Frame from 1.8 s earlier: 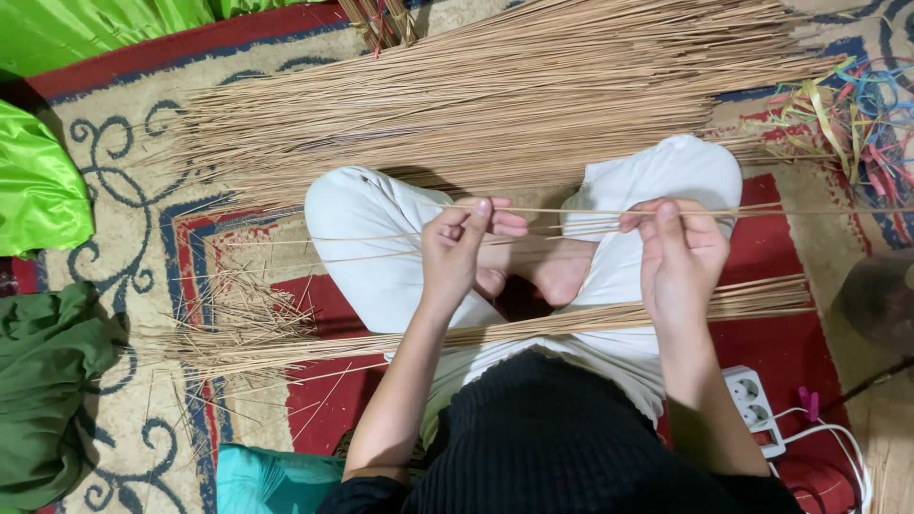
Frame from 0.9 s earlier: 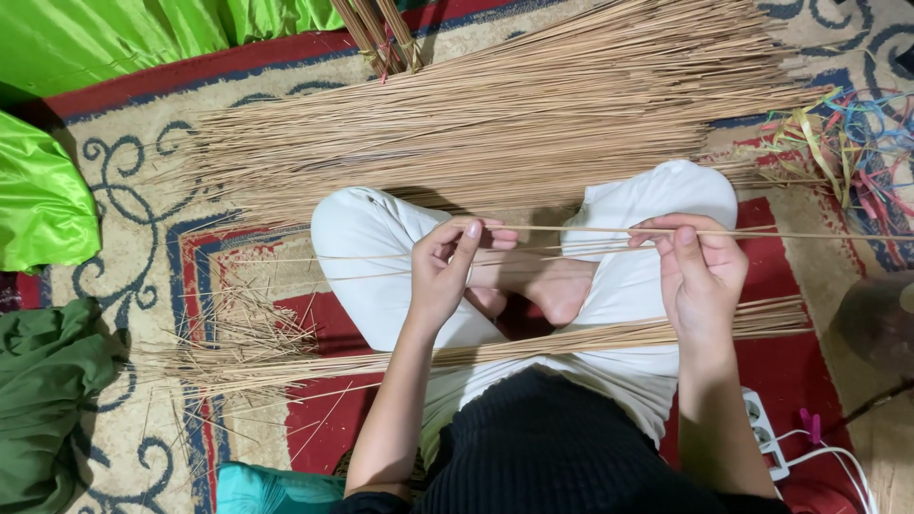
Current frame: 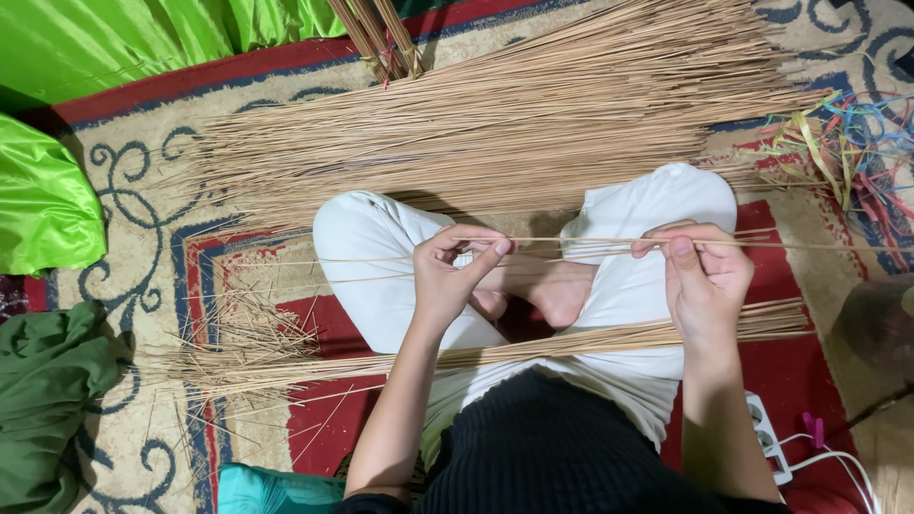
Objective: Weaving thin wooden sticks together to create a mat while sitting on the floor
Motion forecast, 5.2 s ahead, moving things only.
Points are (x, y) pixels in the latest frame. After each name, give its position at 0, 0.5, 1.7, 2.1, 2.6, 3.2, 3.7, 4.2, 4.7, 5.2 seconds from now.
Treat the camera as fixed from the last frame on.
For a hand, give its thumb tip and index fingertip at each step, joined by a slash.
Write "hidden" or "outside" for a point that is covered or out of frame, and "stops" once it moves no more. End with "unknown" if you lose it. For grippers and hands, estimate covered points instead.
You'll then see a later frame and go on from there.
thin wooden stick: (700, 241) (683, 241) (677, 223) (629, 213) (601, 225) (570, 218) (529, 234) (497, 225) (455, 233) (448, 238)
left hand: (508, 246)/(502, 238) (483, 223)/(493, 228) (486, 225)/(499, 226) (421, 212)/(448, 204) (500, 227)/(516, 233) (461, 212)/(483, 222) (505, 230)/(516, 239) (483, 221)/(496, 231) (501, 228)/(512, 229) (491, 227)/(511, 228)
right hand: (673, 240)/(660, 238) (667, 241)/(651, 237) (665, 221)/(651, 222) (700, 210)/(689, 217) (658, 218)/(633, 220) (666, 217)/(650, 217) (627, 222)/(609, 224) (660, 216)/(634, 216) (671, 219)/(634, 212) (665, 222)/(631, 215)

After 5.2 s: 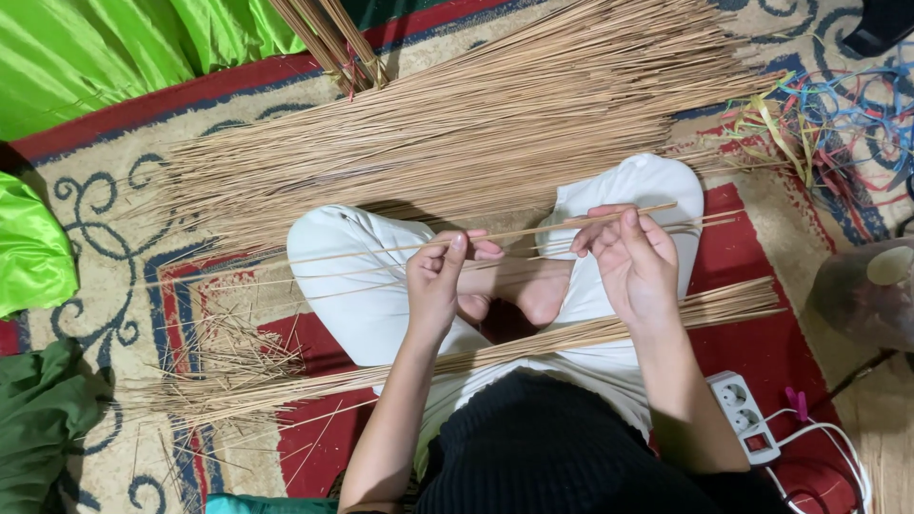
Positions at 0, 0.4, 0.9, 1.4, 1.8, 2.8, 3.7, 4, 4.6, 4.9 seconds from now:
thin wooden stick: (417, 247) (426, 216) (483, 227) (530, 236) (545, 219) (612, 227) (618, 204) (644, 207) (632, 206) (598, 225)
left hand: (457, 233)/(479, 232) (383, 212)/(408, 212) (452, 229)/(464, 233) (480, 238)/(486, 240) (433, 228)/(452, 234) (476, 235)/(483, 239) (373, 216)/(394, 209) (424, 218)/(433, 218) (406, 216)/(421, 213) (485, 235)/(497, 234)
right hand: (628, 214)/(595, 211) (716, 188)/(702, 183) (596, 214)/(588, 212) (568, 233)/(588, 228) (621, 217)/(640, 217) (574, 230)/(595, 228) (648, 200)/(658, 194) (633, 207)/(644, 202) (639, 206)/(644, 199) (577, 228)/(581, 220)

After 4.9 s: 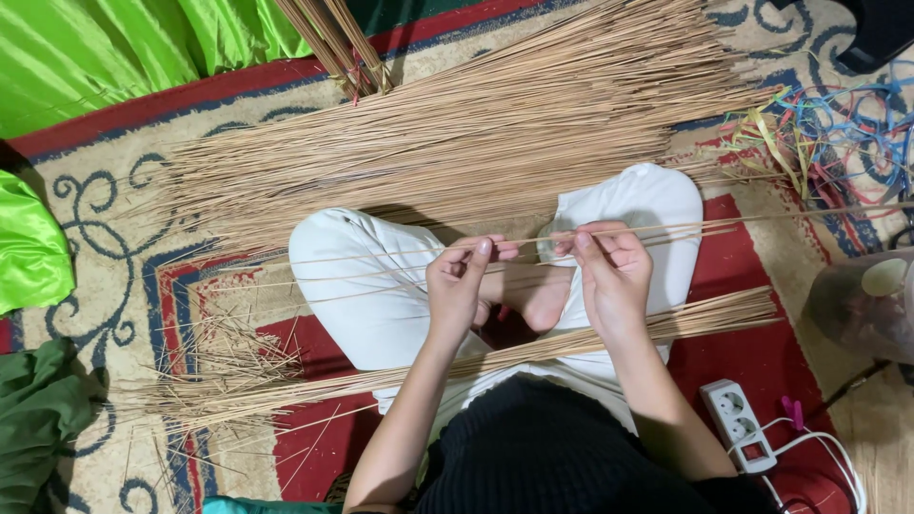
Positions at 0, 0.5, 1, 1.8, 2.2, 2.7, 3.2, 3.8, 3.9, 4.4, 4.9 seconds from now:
thin wooden stick: (600, 233) (530, 222) (387, 228) (441, 251) (481, 262) (482, 264) (482, 264) hidden hidden hidden hidden
thin wooden stick: hidden hidden hidden hidden hidden hidden hidden hidden hidden (478, 159) (449, 163)
left hand: (489, 240)/(499, 240) (420, 232)/(365, 221) (372, 234)/(286, 258) (444, 260)/(445, 255) (476, 270)/(479, 265) (483, 275)/(486, 266) (473, 239)/(470, 230) (452, 191)/(452, 173) (450, 190)/(453, 173) (457, 184)/(450, 172) (447, 166)/(441, 156)
right hand: (579, 235)/(583, 227) (617, 216)/(624, 211) (653, 206)/(691, 193) (610, 241)/(608, 233) (594, 251)/(586, 245) (590, 255)/(581, 248) (575, 207)/(571, 198) (575, 155)/(565, 157) (568, 152)/(562, 156) (568, 151)/(563, 162) (593, 137)/(598, 134)

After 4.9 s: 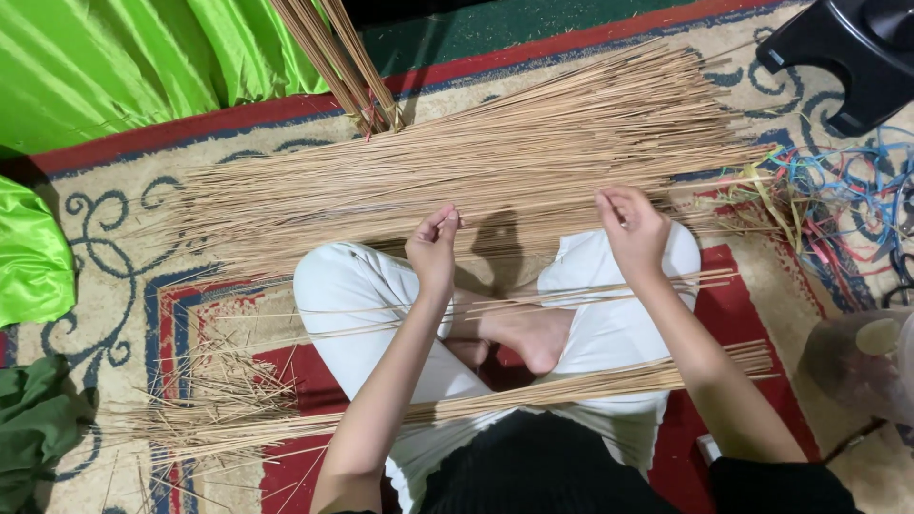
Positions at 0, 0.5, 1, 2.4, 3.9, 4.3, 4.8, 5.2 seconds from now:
thin wooden stick: (457, 214) (425, 240) (394, 275) (363, 294) (397, 281) (471, 288) (483, 301) (508, 274)
left hand: (455, 216)/(449, 206) (372, 244)/(308, 248) (469, 274)/(463, 253) (481, 292)/(489, 276) (453, 282)/(466, 275) (470, 287)/(491, 288) (490, 298)/(518, 299) (427, 272)/(456, 268)
right hand: (598, 198)/(603, 196) (717, 240)/(740, 242) (647, 267)/(637, 260) (663, 272)/(629, 272) (676, 267)/(653, 265) (620, 281)/(599, 281) (604, 294)/(584, 299) (711, 266)/(691, 271)

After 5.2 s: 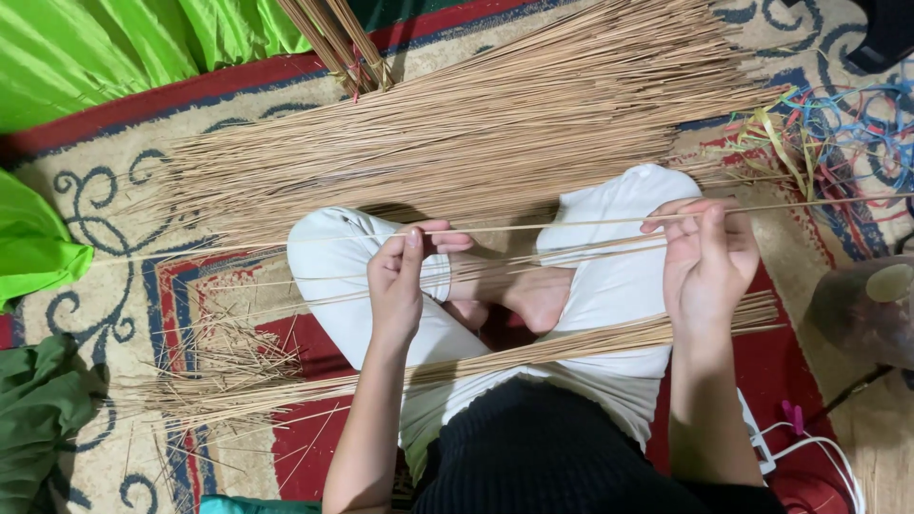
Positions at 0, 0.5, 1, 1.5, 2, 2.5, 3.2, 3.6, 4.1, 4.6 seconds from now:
thin wooden stick: (500, 228) (524, 262) (564, 234) (596, 254) (636, 225) (631, 242) (648, 238) (656, 238) (672, 237) (674, 242)
left hand: (415, 229)/(446, 224) (478, 256)/(511, 258) (445, 242)/(465, 243) (495, 261)/(515, 261) (458, 243)/(482, 254) (486, 258)/(509, 256) (484, 258)/(502, 250) (493, 268)/(514, 266) (428, 241)/(420, 253) (480, 268)/(483, 277)
right hand: (713, 210)/(692, 217) (603, 239)/(583, 249) (700, 213)/(677, 220) (606, 240)/(596, 249) (695, 209)/(678, 221) (630, 234)/(615, 242) (650, 230)/(632, 238) (655, 230)/(635, 244) (694, 228)/(676, 240) (689, 233)/(667, 246)

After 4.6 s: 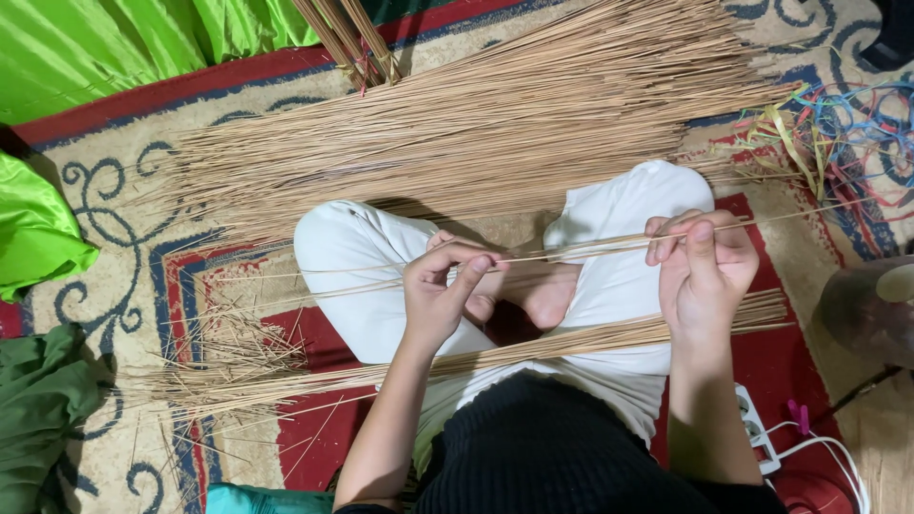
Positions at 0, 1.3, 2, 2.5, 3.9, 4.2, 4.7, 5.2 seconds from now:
thin wooden stick: (685, 234) (668, 236) (619, 241) (563, 216) (536, 222) (520, 231) (512, 242) (510, 239)
left hand: (488, 258)/(491, 268) (493, 250)/(506, 241) (483, 241)/(506, 243) (378, 216)/(399, 213) (425, 225)/(458, 218) (469, 236)/(486, 237) (511, 255)/(510, 247) (543, 282)/(539, 273)
right hand: (700, 225)/(677, 239) (646, 237)/(619, 241) (603, 237)/(584, 241) (691, 209)/(675, 211) (674, 212)/(654, 209) (647, 219)/(631, 218) (638, 224)/(623, 225) (646, 221)/(628, 222)

